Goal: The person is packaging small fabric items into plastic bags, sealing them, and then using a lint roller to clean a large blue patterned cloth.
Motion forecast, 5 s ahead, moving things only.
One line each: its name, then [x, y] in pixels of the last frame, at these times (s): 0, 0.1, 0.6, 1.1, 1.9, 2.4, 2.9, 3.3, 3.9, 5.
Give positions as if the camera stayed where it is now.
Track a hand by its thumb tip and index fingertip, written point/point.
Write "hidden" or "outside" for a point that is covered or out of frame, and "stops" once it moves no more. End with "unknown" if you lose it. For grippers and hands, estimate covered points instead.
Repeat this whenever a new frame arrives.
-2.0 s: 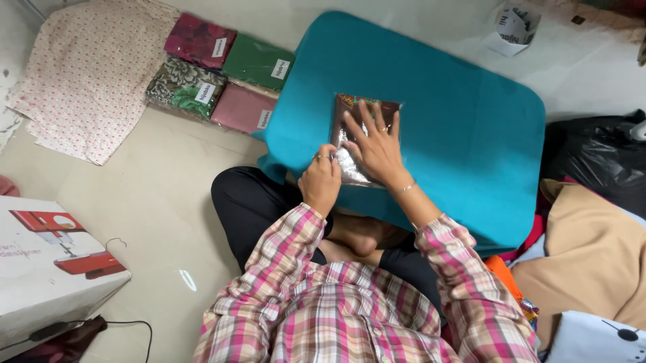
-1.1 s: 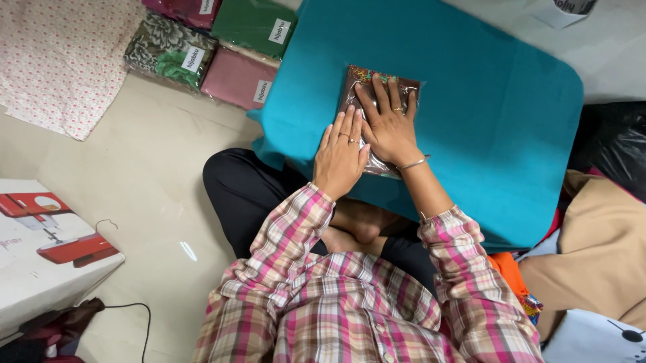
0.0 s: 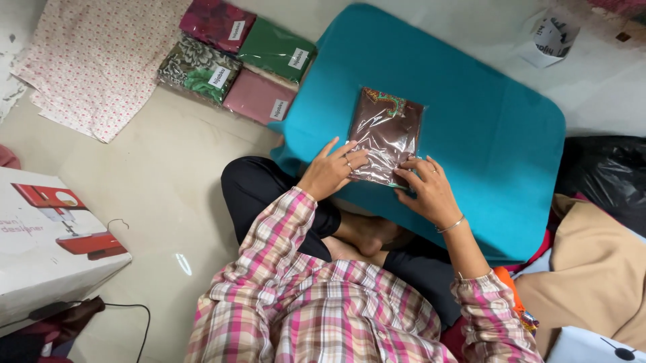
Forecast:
brown patterned fabric in clear plastic bag: [386, 137] [386, 137] [416, 146] [367, 147] [351, 137] [155, 84] [258, 87] [264, 98] [264, 96] [259, 91]
left hand: [353, 179]/[367, 159] [355, 176]/[365, 159] [396, 157]/[392, 128] [358, 127]/[343, 121] [332, 121]/[324, 115] [167, 110]/[157, 105] [235, 86]/[233, 89] [243, 102]/[238, 109] [249, 106]/[241, 114] [362, 150]/[357, 119]
right hand: [396, 188]/[396, 173] [402, 187]/[399, 172] [455, 139]/[450, 133] [362, 139]/[369, 108] [384, 133]/[384, 110] [365, 165]/[368, 143] [365, 161]/[368, 139] [364, 159]/[367, 137] [364, 157]/[366, 136] [451, 187]/[462, 172]

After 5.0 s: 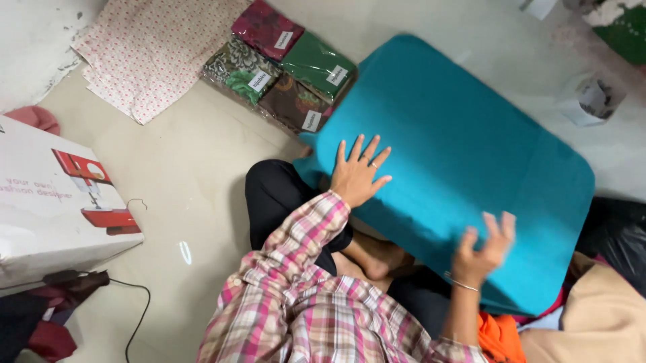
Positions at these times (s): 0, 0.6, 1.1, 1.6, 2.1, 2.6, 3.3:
large blue patterned cloth: hidden outside outside outside [531, 343] [470, 207] [484, 224]
left hand: [390, 178]/[389, 147] [389, 173]/[390, 143] [389, 172]/[392, 145] [415, 201]/[412, 160] [446, 294]/[457, 297] [412, 209]/[421, 193] [443, 175]/[441, 170]
right hand: [473, 230]/[487, 217] [559, 345]/[584, 352] [500, 336]/[523, 327] outside [635, 345]/[617, 349] [458, 263]/[472, 248] [446, 212]/[461, 199]

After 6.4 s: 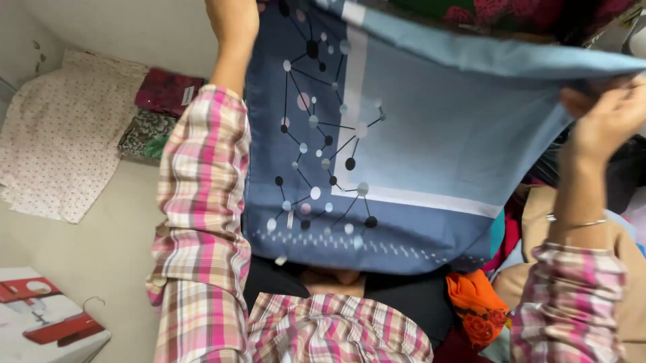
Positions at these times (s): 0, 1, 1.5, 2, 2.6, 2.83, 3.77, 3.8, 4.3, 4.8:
large blue patterned cloth: [399, 141] [380, 156] [375, 162] [374, 169] [380, 193] [370, 195] [372, 167] [372, 166] [369, 152] [371, 155]
left hand: outside [306, 84]/[288, 55] [251, 211]/[240, 209] [265, 223]/[257, 220] [215, 231]/[222, 223] [213, 250]/[218, 245] [312, 139]/[308, 120] [312, 137]/[308, 118] [311, 131]/[306, 112] [297, 124]/[292, 108]
right hand: [621, 84]/[611, 79] [466, 133]/[498, 114] [481, 227]/[500, 216] [485, 259]/[492, 264] [569, 272]/[562, 287] [528, 296]/[525, 302] [435, 144]/[445, 128] [436, 138]/[446, 123] [564, 133]/[559, 125] [613, 165]/[599, 170]

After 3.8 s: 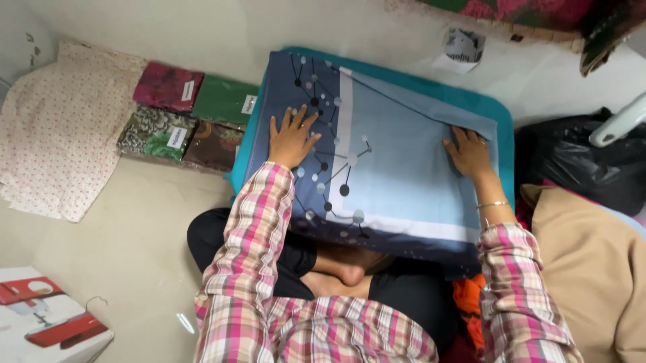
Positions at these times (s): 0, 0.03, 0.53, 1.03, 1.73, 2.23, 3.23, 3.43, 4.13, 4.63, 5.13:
large blue patterned cloth: [378, 163] [378, 163] [376, 149] [380, 155] stops
white lint roller: [625, 119] [625, 119] hidden hidden [382, 141] [317, 88] [353, 88] [358, 128] [417, 100] [449, 119] [465, 162]
left hand: [318, 136]/[314, 116] [318, 134]/[314, 114] [317, 128]/[312, 108] [303, 120]/[298, 103] [275, 107]/[268, 103] [288, 106]/[285, 97] [300, 105]/[290, 91] stops
right hand: [444, 140]/[454, 124] [444, 135]/[455, 119] [578, 131]/[571, 122] [626, 164]/[611, 169] [408, 178]/[410, 151] [327, 111]/[331, 90] [356, 116]/[364, 104] [365, 150]/[373, 129] [420, 123]/[431, 108] [460, 132]/[468, 127] [468, 182]/[485, 173]

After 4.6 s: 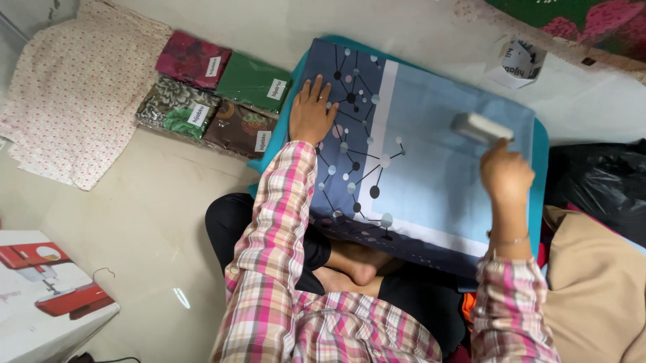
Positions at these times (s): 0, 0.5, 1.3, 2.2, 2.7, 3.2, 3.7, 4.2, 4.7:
white lint roller: [487, 134] [499, 182] [477, 170] [345, 162] [322, 142] [358, 210] [340, 150] [367, 90] [393, 156]
left hand: [337, 104]/[328, 85] [336, 102]/[328, 84] [344, 150]/[333, 125] [314, 135]/[309, 113] [305, 136]/[296, 113] [303, 137]/[300, 113] [311, 135]/[304, 111] [338, 141]/[332, 122] [342, 145]/[329, 119]
right hand: [499, 151]/[505, 146] [501, 204]/[520, 197] [491, 205]/[498, 185] [361, 196]/[359, 171] [339, 174]/[332, 150] [375, 241]/[371, 214] [349, 182]/[350, 159] [374, 121]/[378, 102] [400, 186]/[406, 164]

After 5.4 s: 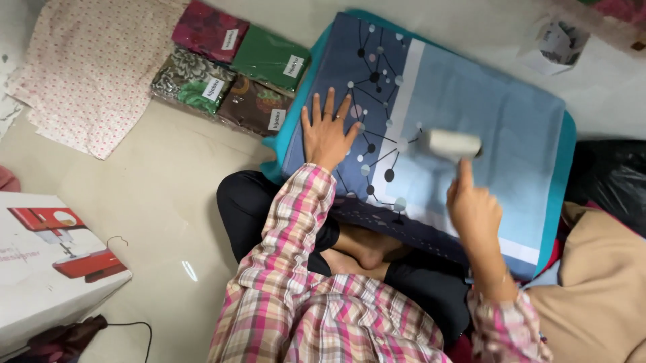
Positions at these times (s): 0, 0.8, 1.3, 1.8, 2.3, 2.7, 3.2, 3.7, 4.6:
white lint roller: [454, 151] [536, 127] [526, 195] [536, 140] [528, 217] [402, 142] [397, 149] [542, 110] [536, 138]
left hand: [358, 125]/[347, 97] [357, 124]/[346, 96] [356, 123]/[345, 95] [356, 124]/[344, 96] [352, 122]/[340, 94] [329, 108]/[320, 84] [351, 120]/[338, 94] [369, 138]/[349, 97] [301, 184]/[280, 174]
right hand: [456, 183]/[465, 163] [528, 151]/[543, 137] [521, 227]/[539, 205] [529, 169]/[547, 148] [541, 252]/[547, 228] [438, 165]/[424, 146] [419, 179]/[413, 155] [535, 137]/[550, 123] [525, 166]/[539, 149]

